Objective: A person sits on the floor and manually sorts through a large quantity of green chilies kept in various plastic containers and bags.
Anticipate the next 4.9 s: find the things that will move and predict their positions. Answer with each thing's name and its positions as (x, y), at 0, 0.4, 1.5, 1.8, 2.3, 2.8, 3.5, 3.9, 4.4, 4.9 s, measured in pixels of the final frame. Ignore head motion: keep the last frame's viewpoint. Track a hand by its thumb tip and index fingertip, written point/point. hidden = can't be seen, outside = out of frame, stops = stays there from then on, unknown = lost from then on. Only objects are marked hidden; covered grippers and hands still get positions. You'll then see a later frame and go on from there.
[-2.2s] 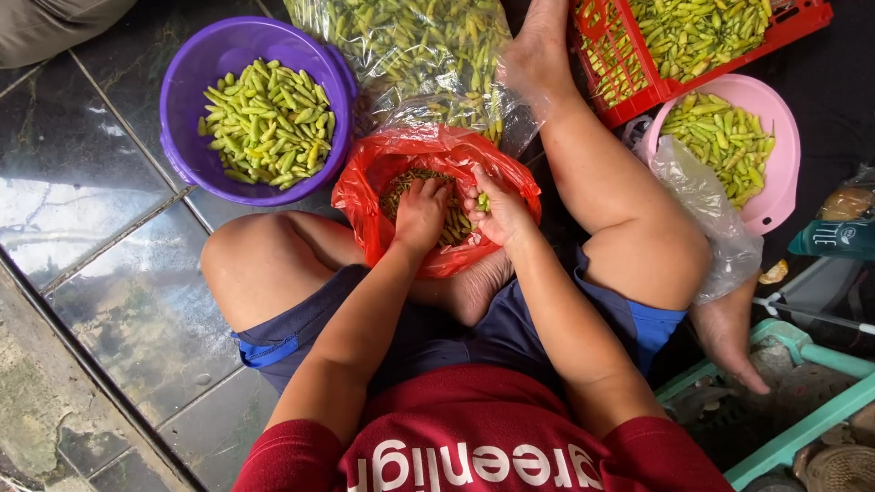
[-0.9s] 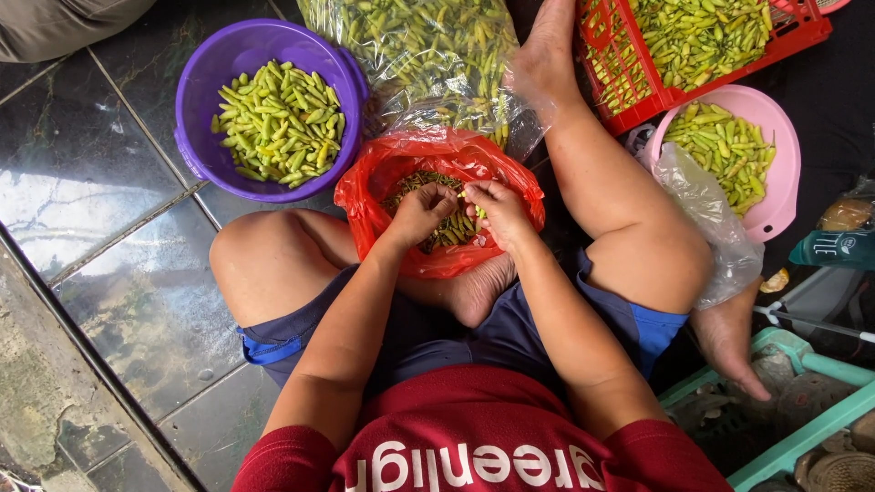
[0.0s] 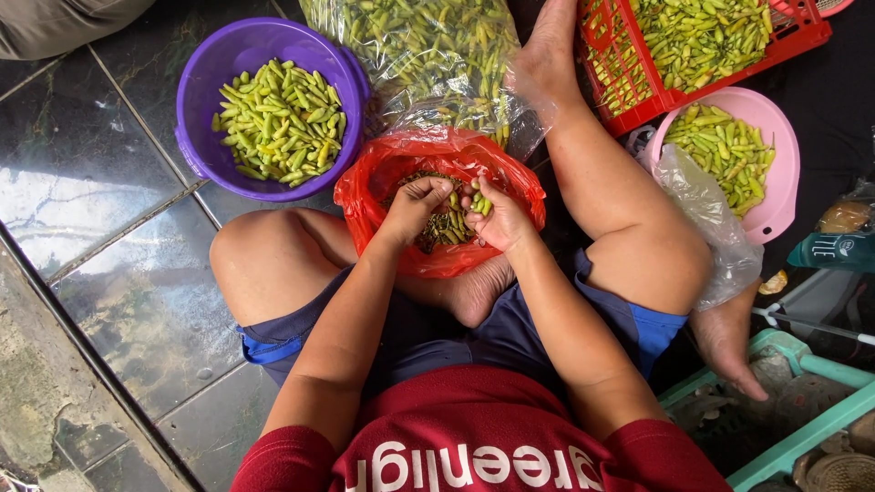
handful of green chilies: (481, 204) (472, 205) (499, 197) (498, 199) (474, 202) (479, 203) (490, 202) (473, 204) stops
left hand: (450, 184)/(453, 188) (446, 184)/(448, 186) (452, 210)/(465, 201) (449, 208)/(445, 202) (450, 179)/(441, 186) (443, 174)/(446, 187) (446, 190)/(440, 189) (442, 178)/(442, 188) (442, 178)/(448, 194) (451, 190)/(454, 203)
right hand: (481, 176)/(473, 180) (455, 195)/(458, 187) (507, 162)/(499, 183) (501, 163)/(496, 183) (456, 193)/(459, 186) (479, 177)/(475, 180) (489, 174)/(486, 180) (451, 203)/(456, 194) (449, 203)/(451, 192) (459, 202)/(456, 199)

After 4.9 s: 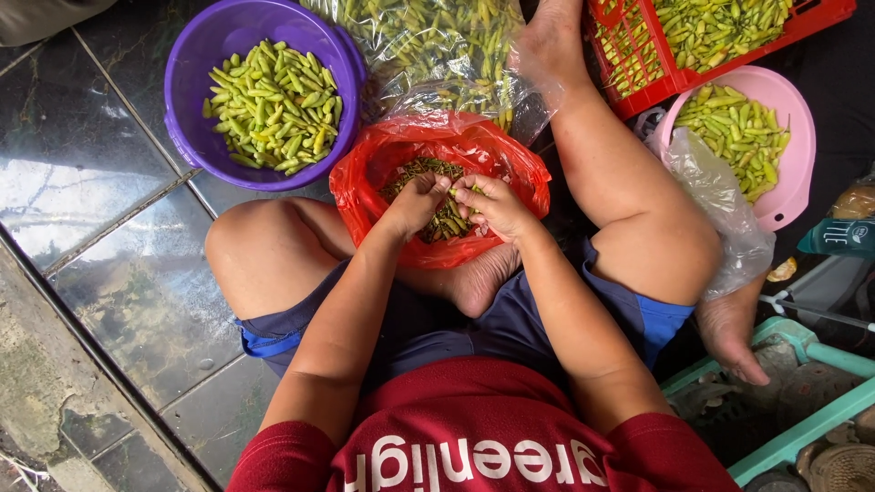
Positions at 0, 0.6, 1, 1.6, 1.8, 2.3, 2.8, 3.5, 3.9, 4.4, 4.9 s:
handful of green chilies: (473, 195) (486, 196) (483, 192) (473, 195) (473, 193) (477, 210) (496, 187) (503, 180) (493, 154) (498, 151) (482, 174)
left hand: (449, 178)/(452, 192) (433, 204)/(430, 200) (446, 222)/(424, 214) (447, 203)/(437, 201) (449, 203)/(438, 198) (448, 195)/(452, 194) (430, 186)/(433, 172) (450, 206)/(457, 202) (451, 205)/(457, 199) (451, 178)/(450, 165) (443, 171)/(440, 144)
right hand: (457, 191)/(454, 187) (477, 178)/(473, 172) (478, 171)/(469, 169) (448, 200)/(449, 189) (451, 193)/(450, 187) (461, 184)/(462, 186) (489, 168)/(491, 161) (497, 149)/(493, 150) (482, 144)/(479, 142) (480, 162)/(486, 155) (461, 187)/(467, 172)

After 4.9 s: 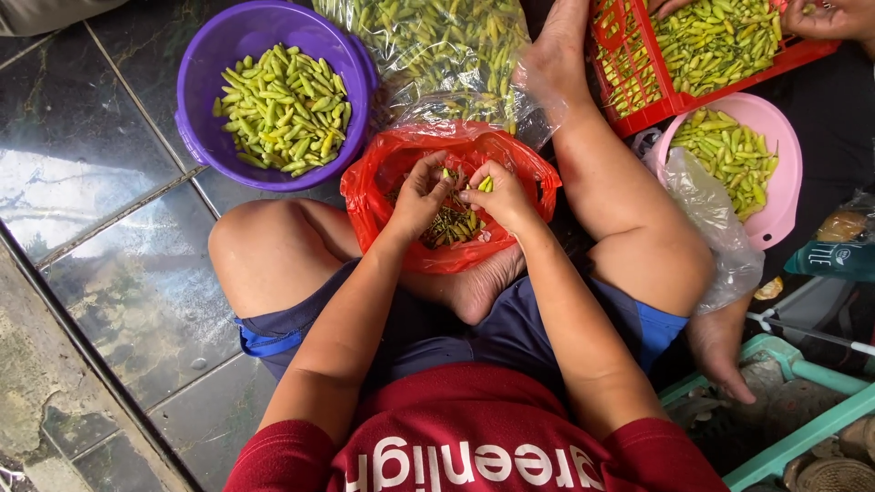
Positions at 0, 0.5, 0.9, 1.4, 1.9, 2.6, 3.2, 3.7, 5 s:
handful of green chilies: (485, 184) (480, 197) (480, 197) hidden hidden hidden (484, 221) (479, 206) (499, 204)
left hand: (448, 180)/(445, 154) (462, 188)/(458, 171) (464, 185)/(464, 193) (450, 211)/(445, 204) (450, 217)/(445, 218) (436, 234)/(432, 234) (445, 210)/(439, 203) (456, 198)/(455, 201) (444, 224)/(444, 223)
right hand: (464, 197)/(471, 182) (468, 174)/(470, 179) (476, 169)/(468, 180) (476, 245)/(475, 248) (468, 215)/(469, 216) (483, 218)/(477, 213) (474, 230)/(469, 225) (470, 186)/(467, 182) (498, 172)/(491, 178)

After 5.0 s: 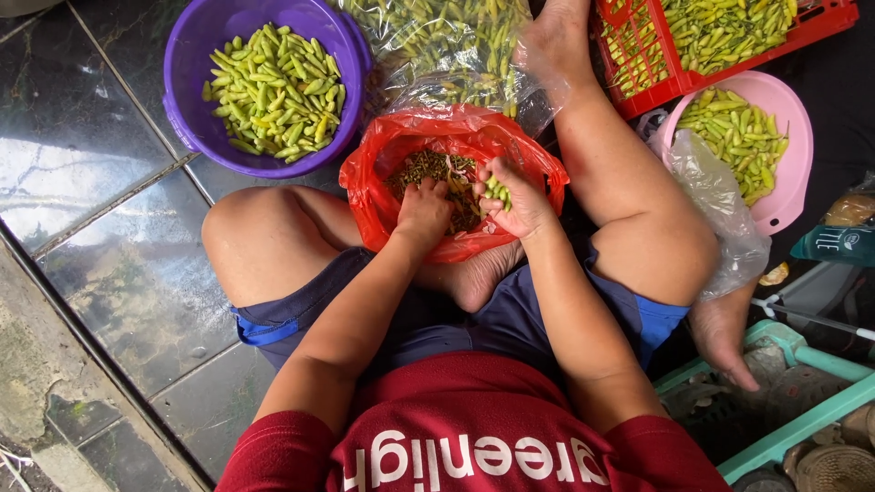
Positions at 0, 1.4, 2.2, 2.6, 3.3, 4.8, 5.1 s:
handful of green chilies: (498, 193) (510, 180) (501, 189) (501, 192) (476, 193) stops
left hand: (442, 213)/(442, 212) (449, 181)/(445, 175) (458, 194)/(455, 188) (459, 187)/(453, 178) (442, 158)/(443, 165) (450, 159)/(452, 168) (448, 160)/(452, 168)
right hand: (496, 160)/(489, 165) (513, 145)/(504, 157) (499, 161)/(493, 158) (502, 154)/(495, 171) (446, 194)/(458, 172) (478, 163)/(473, 161) (480, 164)/(472, 161)

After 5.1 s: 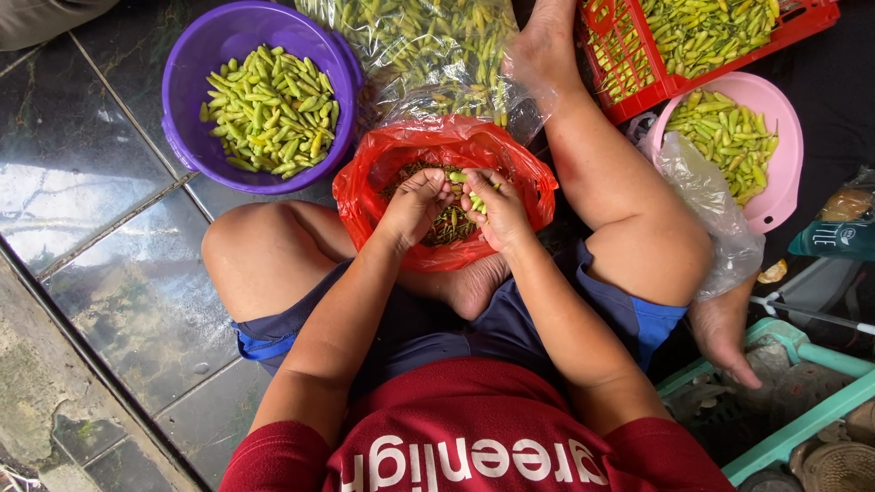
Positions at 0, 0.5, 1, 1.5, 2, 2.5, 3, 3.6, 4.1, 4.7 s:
handful of green chilies: (476, 200) (510, 185) (491, 199) (479, 200) (478, 197) (478, 206) (495, 190) (485, 196) (487, 199) (497, 191)
left hand: (441, 170)/(445, 177) (451, 190)/(445, 182) (458, 184)/(454, 181) (461, 180)/(463, 177) (453, 172)/(456, 184) (451, 172)/(457, 183) (461, 230)/(447, 223) (465, 204)/(457, 200) (467, 196)/(468, 199) (465, 206)/(465, 202)
right hand: (472, 172)/(465, 169) (515, 162)/(508, 161) (487, 174)/(486, 167) (471, 174)/(472, 176) (467, 178)/(468, 175) (476, 174)/(471, 175) (506, 157)/(492, 168) (466, 182)/(467, 182) (478, 170)/(476, 182) (496, 161)/(487, 171)

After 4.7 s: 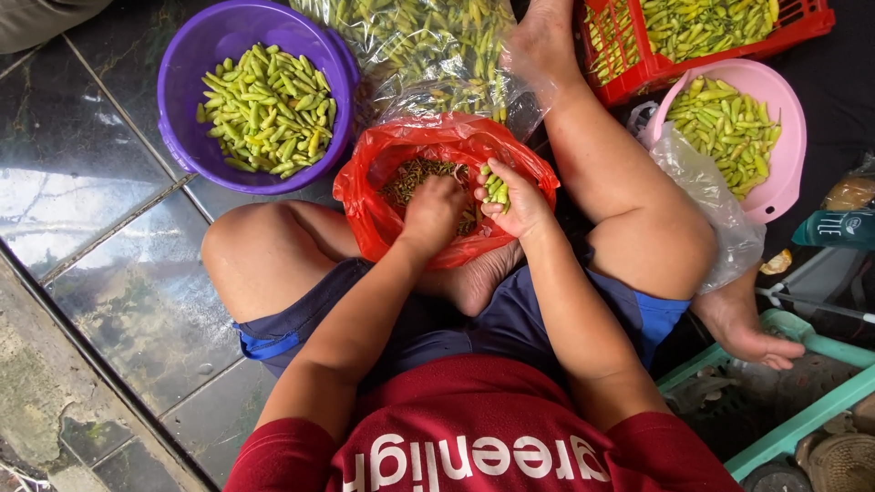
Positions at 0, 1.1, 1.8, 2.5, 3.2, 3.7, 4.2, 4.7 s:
left hand: (463, 204)/(463, 201) (455, 180)/(458, 180) (463, 170)/(466, 171) (467, 204)/(471, 195) (475, 214)/(468, 201) (456, 208)/(454, 204) (465, 182)/(462, 192) (465, 186)/(457, 200)
right hand: (493, 159)/(485, 169) (469, 175)/(470, 172) (471, 156)/(467, 164) (482, 156)/(482, 153) (483, 176)/(497, 154) (490, 175)/(487, 166) (474, 170)/(479, 156) (475, 170)/(473, 173)

